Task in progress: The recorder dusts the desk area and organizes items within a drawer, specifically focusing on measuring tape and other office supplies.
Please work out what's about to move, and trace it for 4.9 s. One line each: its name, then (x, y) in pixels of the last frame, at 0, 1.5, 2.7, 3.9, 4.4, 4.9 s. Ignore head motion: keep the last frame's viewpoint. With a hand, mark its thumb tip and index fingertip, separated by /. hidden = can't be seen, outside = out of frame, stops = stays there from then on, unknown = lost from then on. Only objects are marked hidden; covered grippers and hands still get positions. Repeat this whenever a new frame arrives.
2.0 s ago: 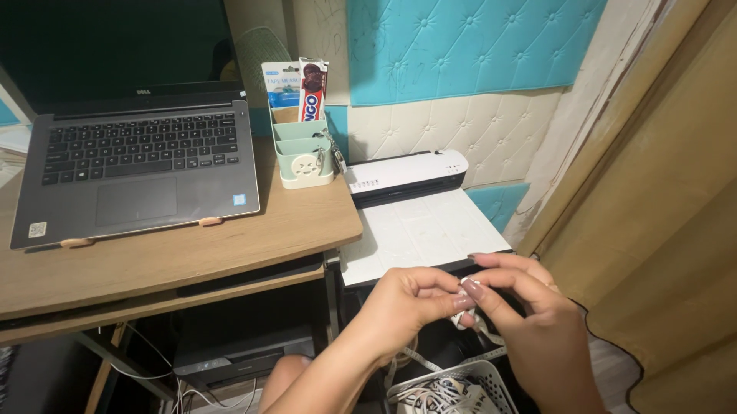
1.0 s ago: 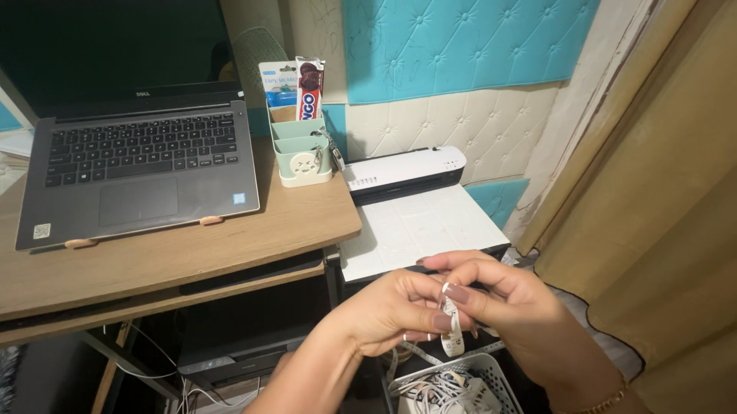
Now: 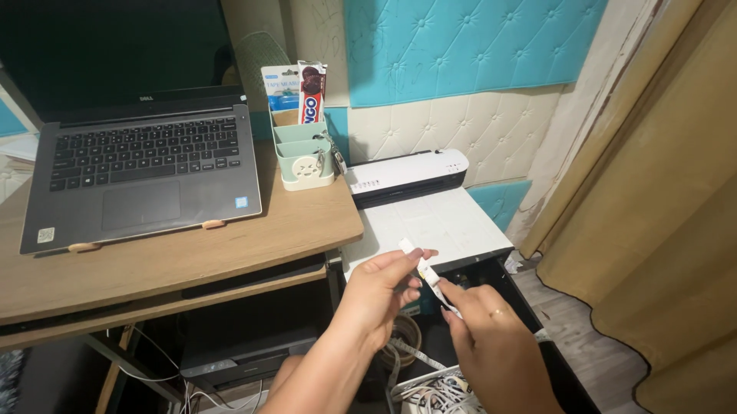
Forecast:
white measuring tape: (426, 271) (418, 277) (447, 319) (454, 313) (453, 317) (460, 318)
left hand: (417, 253)/(431, 257) (412, 254)/(412, 255) (448, 333)/(453, 335) (454, 326)/(464, 321) (456, 317)/(468, 300) (460, 316)/(458, 299)
right hand: (448, 317)/(442, 281) (451, 328)/(456, 299) (452, 324)/(447, 293) (463, 313)/(467, 301) (460, 310)/(465, 300) (472, 291)/(472, 292)

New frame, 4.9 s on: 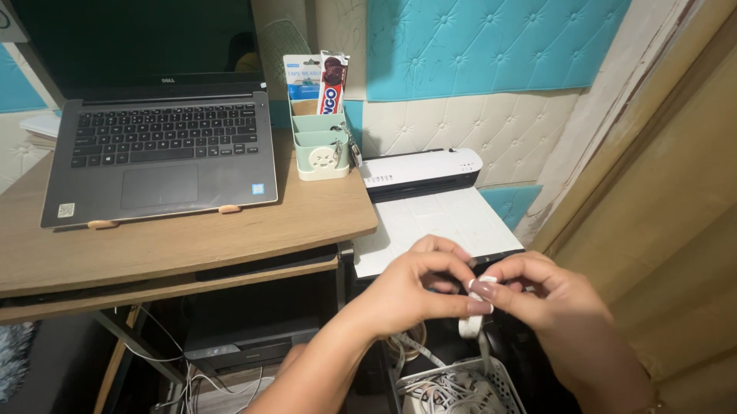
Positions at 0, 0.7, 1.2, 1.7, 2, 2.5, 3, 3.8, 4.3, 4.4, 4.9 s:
white measuring tape: (473, 310) (483, 290) (466, 294) (464, 291) (472, 285) (516, 207) (540, 215) (517, 259) (513, 259) (511, 258) (516, 281)
left hand: (475, 309)/(473, 292) (488, 305)/(495, 302) (449, 276)/(469, 274) (466, 269)/(474, 269) (479, 273)/(489, 266) (521, 209)/(539, 165) (521, 249)/(526, 247) (509, 234)/(529, 267) (509, 258)/(520, 264) (507, 261)/(516, 264) (493, 287)/(503, 289)
right hand: (487, 285)/(485, 286) (495, 267)/(496, 267) (482, 307)/(482, 298) (480, 320)/(487, 287) (478, 302)/(475, 290) (510, 224)/(502, 217) (560, 203)/(549, 186) (542, 250)/(528, 218) (545, 264)/(526, 233) (547, 258)/(530, 223) (544, 288)/(531, 264)

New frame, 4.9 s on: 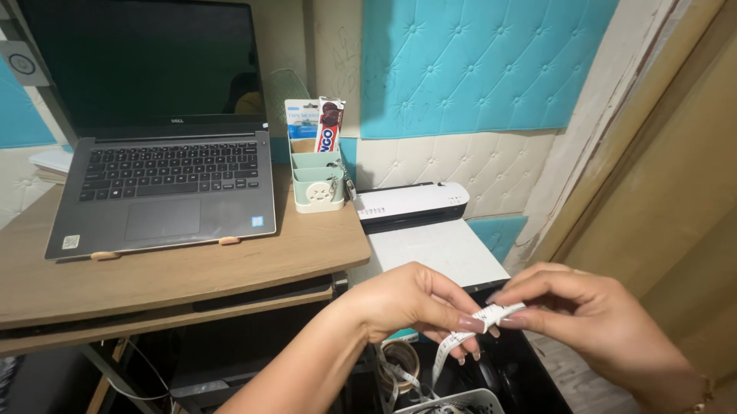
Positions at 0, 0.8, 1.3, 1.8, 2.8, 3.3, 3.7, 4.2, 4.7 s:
white measuring tape: (491, 315) (492, 298) (490, 301) (483, 320) (482, 303) (482, 310) (487, 325) (514, 267) (510, 283)
left hand: (468, 320)/(478, 323) (482, 320)/(481, 317) (479, 324)/(471, 328) (463, 291)/(474, 301) (465, 292)/(473, 283) (470, 313)/(476, 296) (480, 328)/(477, 297) (511, 315)/(513, 313) (495, 276)/(507, 286)
right hand: (517, 322)/(505, 299) (500, 295)/(493, 301) (498, 300)/(495, 294) (492, 330)/(487, 309) (484, 322)/(484, 287) (518, 306)/(509, 279) (503, 310)/(492, 298) (533, 237)/(526, 228) (521, 270)/(520, 254)

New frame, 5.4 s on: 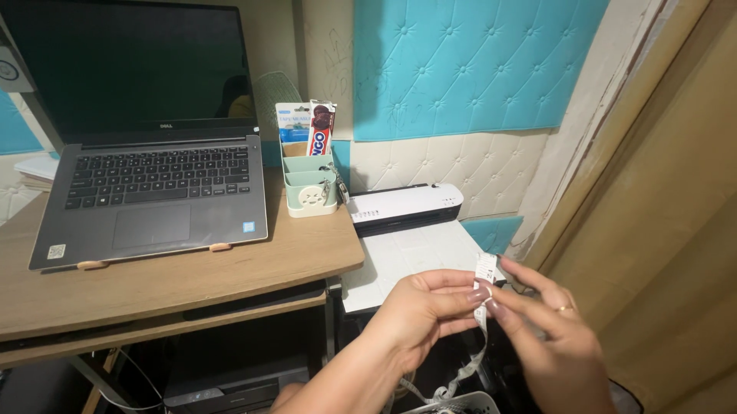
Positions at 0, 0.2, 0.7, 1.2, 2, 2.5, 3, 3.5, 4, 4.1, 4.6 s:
white measuring tape: (485, 283) (491, 294) (498, 321) (494, 318) (469, 312) (462, 314) (497, 261) (406, 125) (276, 104) (307, 124) (374, 116)
left hand: (474, 290)/(482, 283) (480, 308)/(494, 297) (477, 325)/(494, 320) (470, 324)/(478, 317) (455, 299)/(467, 301) (464, 296)/(466, 295) (502, 251)/(502, 245) (373, 70)/(381, 70) (218, 40)/(218, 37) (276, 68)/(280, 66) (337, 74)/(343, 73)
right hand: (500, 308)/(491, 288) (532, 298)/(514, 267) (527, 308)/(510, 291) (517, 311)/(504, 296) (476, 344)/(469, 329) (461, 353)/(471, 325) (487, 281)/(478, 278) (504, 276)/(490, 285) (580, 317)/(574, 334) (558, 297)/(553, 299) (474, 212)/(456, 220)

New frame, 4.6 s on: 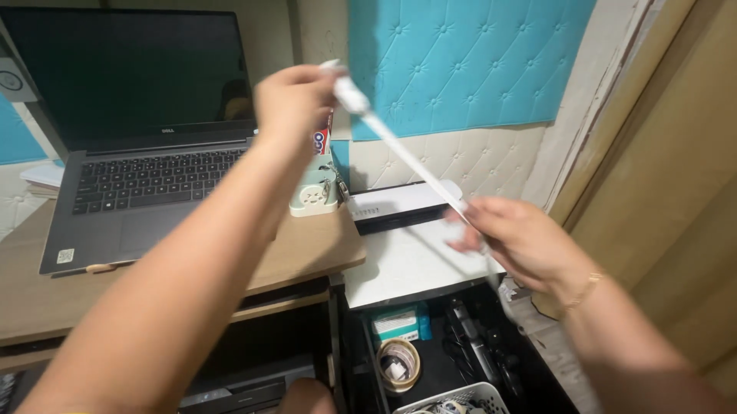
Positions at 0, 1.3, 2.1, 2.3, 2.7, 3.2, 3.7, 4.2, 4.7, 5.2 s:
white measuring tape: (371, 120) (423, 277) (463, 294) (467, 310) (450, 331) (450, 327) (453, 328) (469, 341) (460, 340) (443, 330)
left hand: (334, 79)/(340, 78) (421, 252)/(421, 249) (435, 293)/(459, 302) (445, 308)/(465, 325) (436, 304)/(457, 334) (442, 322)/(457, 345) (445, 340)/(448, 345) (451, 355)/(448, 361) (445, 347)/(446, 351) (427, 323)/(440, 332)
right hand: (472, 211)/(454, 219) (434, 288)/(421, 275) (463, 301)/(455, 291) (473, 303)/(467, 293) (467, 317)/(461, 299) (472, 324)/(458, 305) (497, 313)/(489, 282) (490, 333)/(475, 322) (475, 337)/(473, 324) (452, 366)/(447, 351)

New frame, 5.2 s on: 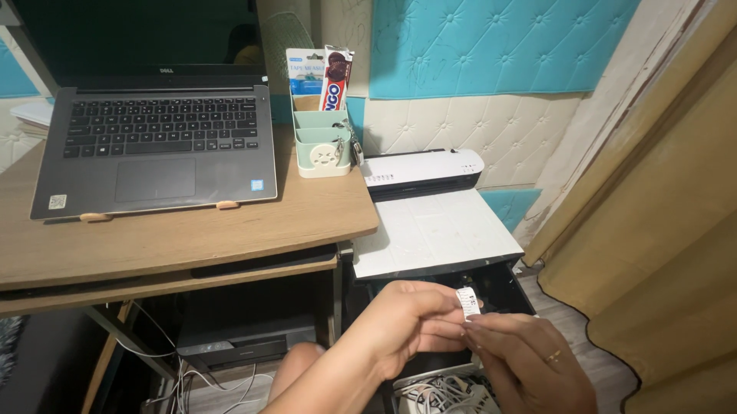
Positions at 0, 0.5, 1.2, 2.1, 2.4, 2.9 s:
white measuring tape: (469, 305) (463, 309) (475, 312) (504, 323) (499, 322) (499, 318)
left hand: (450, 296)/(463, 306) (460, 284)/(462, 289) (477, 300)/(481, 295) (490, 333)/(507, 344) (476, 310)/(497, 343) (480, 319)/(495, 342)
right hand: (477, 344)/(473, 328) (476, 341)/(483, 310) (475, 337)/(472, 323) (523, 302)/(517, 287) (528, 304)/(522, 289) (529, 307)/(525, 286)

